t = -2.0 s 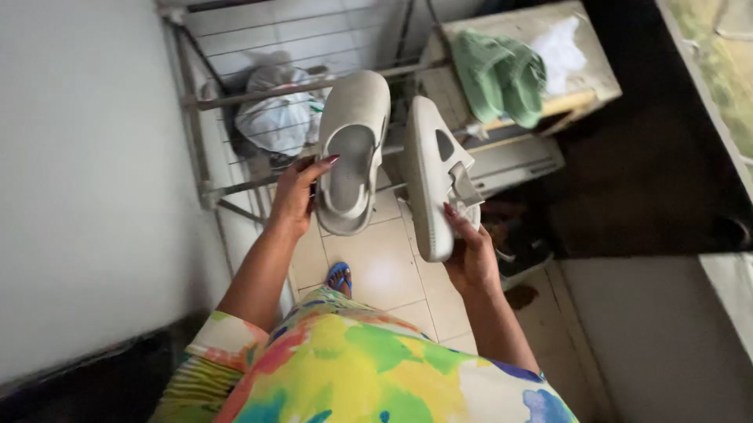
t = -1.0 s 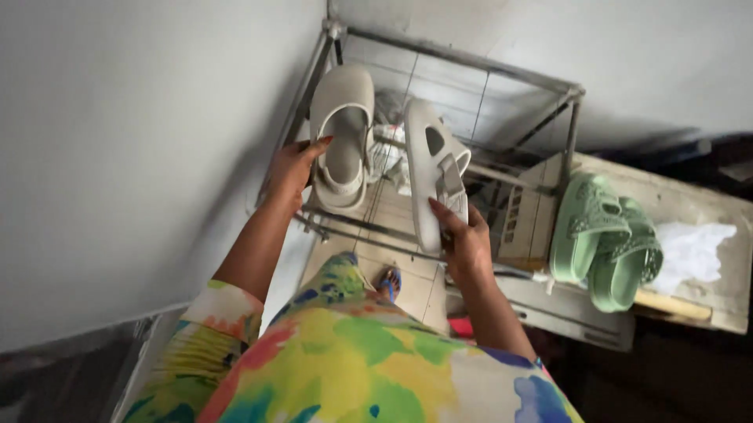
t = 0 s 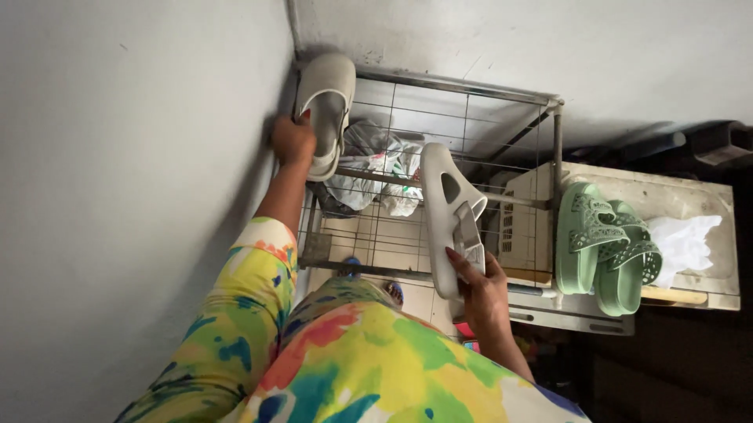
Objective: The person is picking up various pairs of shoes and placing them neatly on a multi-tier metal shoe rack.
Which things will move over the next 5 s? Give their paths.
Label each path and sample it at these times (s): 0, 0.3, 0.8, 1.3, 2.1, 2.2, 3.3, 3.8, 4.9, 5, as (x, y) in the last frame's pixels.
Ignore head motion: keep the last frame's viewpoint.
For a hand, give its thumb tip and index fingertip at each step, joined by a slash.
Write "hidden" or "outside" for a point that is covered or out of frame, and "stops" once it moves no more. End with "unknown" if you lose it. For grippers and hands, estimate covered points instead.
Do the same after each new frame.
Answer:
beige clog: (451, 219) (447, 218) (448, 225) (429, 193) (390, 109) (388, 112) (379, 122) stops
left hand: (301, 114)/(296, 123) (304, 119)/(296, 125) (303, 122)/(294, 125) (350, 171)/(328, 156) (347, 211)/(342, 197) (346, 210)/(341, 197) (364, 201)/(355, 177) (370, 198)/(356, 180) (531, 297)/(535, 260) (533, 315)/(561, 290)
right hand: (454, 256)/(457, 247) (451, 257)/(456, 244) (452, 264)/(456, 252) (436, 226)/(439, 216) (372, 154)/(394, 150) (366, 154)/(388, 154) (404, 166)/(409, 138) (405, 162)/(410, 137) (543, 263)/(484, 239) (576, 271)/(504, 237)

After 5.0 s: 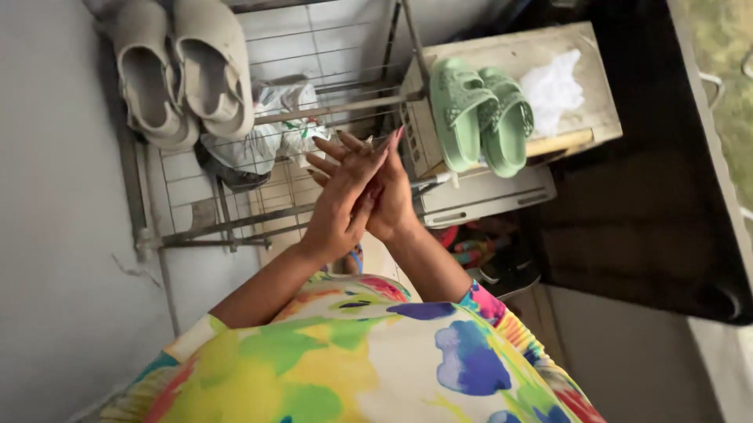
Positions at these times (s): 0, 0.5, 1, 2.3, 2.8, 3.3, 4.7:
left hand: (373, 189)/(383, 153) (347, 205)/(385, 210) (384, 326)/(413, 329) (404, 416)/(398, 371) (461, 368)/(453, 342) (487, 306)/(486, 293) (474, 277)/(470, 275)
right hand: (403, 132)/(338, 128) (333, 281)/(353, 226) (395, 347)/(432, 328) outside outside (498, 348)/(494, 345) (493, 282)/(500, 273)

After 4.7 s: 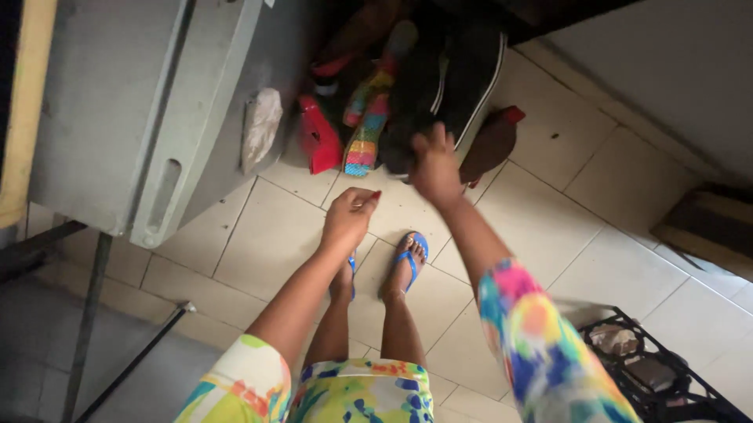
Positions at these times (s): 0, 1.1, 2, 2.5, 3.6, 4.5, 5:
black platform sandal with striped sole: (416, 108) (364, 248) (358, 306) (398, 387) outside outside outside
black platform sandal with striped sole: (473, 80) (470, 87) (515, 231) outside outside outside outside
left hand: (376, 201)/(374, 197) (369, 275)/(363, 262) (346, 371)/(355, 353) outside outside unknown
right hand: (418, 170)/(416, 147) (441, 144)/(442, 130) (499, 299)/(564, 298) outside unknown

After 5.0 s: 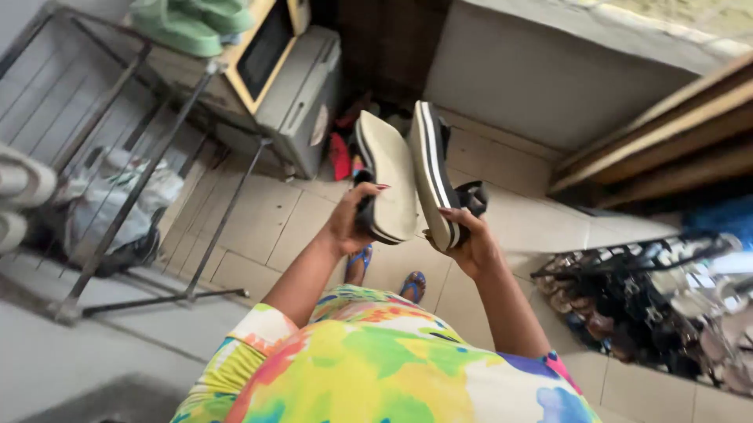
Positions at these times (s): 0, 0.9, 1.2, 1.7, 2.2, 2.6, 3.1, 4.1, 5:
black platform sandal with striped sole: (384, 176) (423, 193) (431, 201) (416, 178) (414, 129) (449, 95) (451, 97) (403, 85) (415, 91)
black platform sandal with striped sole: (440, 176) (468, 164) (488, 163) (490, 191) (466, 151) (487, 69) (487, 37) (451, 78) (484, 101)
left hand: (380, 188)/(397, 187) (411, 185)/(436, 203) (416, 196)/(435, 217) (388, 180)/(420, 190) (407, 133)/(425, 139) (445, 97)/(465, 107) (454, 94)/(471, 97) (402, 85)/(410, 92) (419, 114)/(397, 104)
right hand: (452, 213)/(442, 211) (462, 222)/(509, 174) (475, 210)/(525, 170) (503, 206)/(491, 199) (476, 191)/(480, 175) (471, 117)/(509, 89) (479, 92)/(521, 49) (435, 134)/(477, 95) (470, 148)/(514, 107)

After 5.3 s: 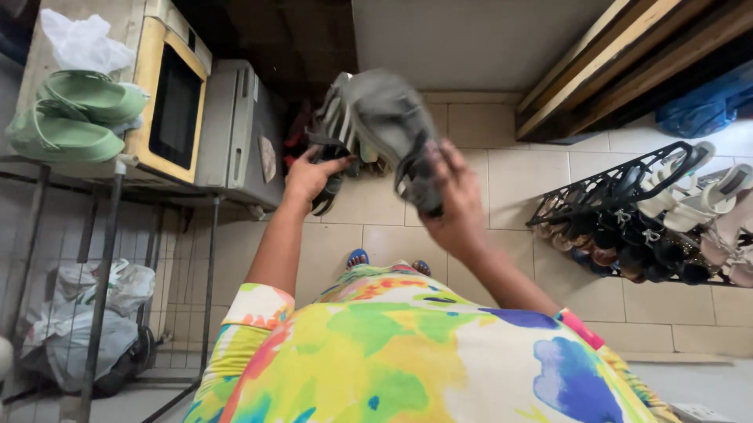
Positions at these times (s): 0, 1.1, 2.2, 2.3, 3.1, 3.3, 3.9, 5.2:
black platform sandal with striped sole: (333, 135) (357, 145) (364, 153) (371, 151) (344, 149) (336, 156) (333, 152) (351, 210)
black platform sandal with striped sole: (398, 139) (465, 138) (427, 134) (443, 128) (427, 151) (505, 85) (409, 153) (451, 213)
left hand: (350, 165)/(333, 153) (343, 191)/(314, 144) (344, 185)/(334, 141) (346, 187)/(337, 143) (330, 166)/(319, 137) (324, 180)/(314, 149) (327, 179)/(309, 141) (339, 254)/(311, 208)
right hand: (424, 199)/(440, 144) (464, 186)/(482, 141) (452, 196)/(441, 150) (456, 193)/(450, 146) (459, 204)/(437, 166) (489, 168)/(517, 123) (445, 206)/(428, 165) (487, 280)/(498, 221)

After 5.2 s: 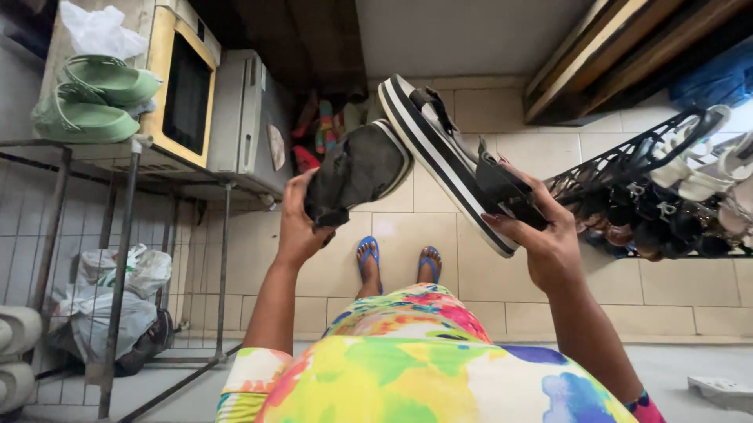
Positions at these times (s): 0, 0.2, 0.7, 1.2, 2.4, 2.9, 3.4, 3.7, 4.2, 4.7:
black platform sandal with striped sole: (356, 173) (353, 171) (363, 186) (381, 201) (327, 180) (320, 194) (340, 203) (325, 189) (374, 189) (354, 179)
black platform sandal with striped sole: (453, 162) (458, 171) (441, 146) (451, 150) (424, 183) (417, 192) (442, 157) (416, 175) (422, 162) (393, 186)
left hand: (346, 217)/(317, 171) (341, 214)/(311, 167) (339, 230)/(318, 183) (358, 234)/(336, 184) (312, 223)/(338, 209) (287, 207)/(338, 190) (309, 219)/(353, 202) (302, 210)/(340, 187) (355, 209)/(376, 197) (361, 187)/(378, 178)
right hand: (490, 225)/(500, 168) (492, 236)/(503, 180) (467, 215)/(481, 153) (472, 216)/(490, 157) (462, 238)/(468, 189) (445, 246)/(458, 199) (447, 222)/(476, 186) (429, 250)/(449, 212) (437, 204)/(456, 168) (403, 242)/(420, 203)

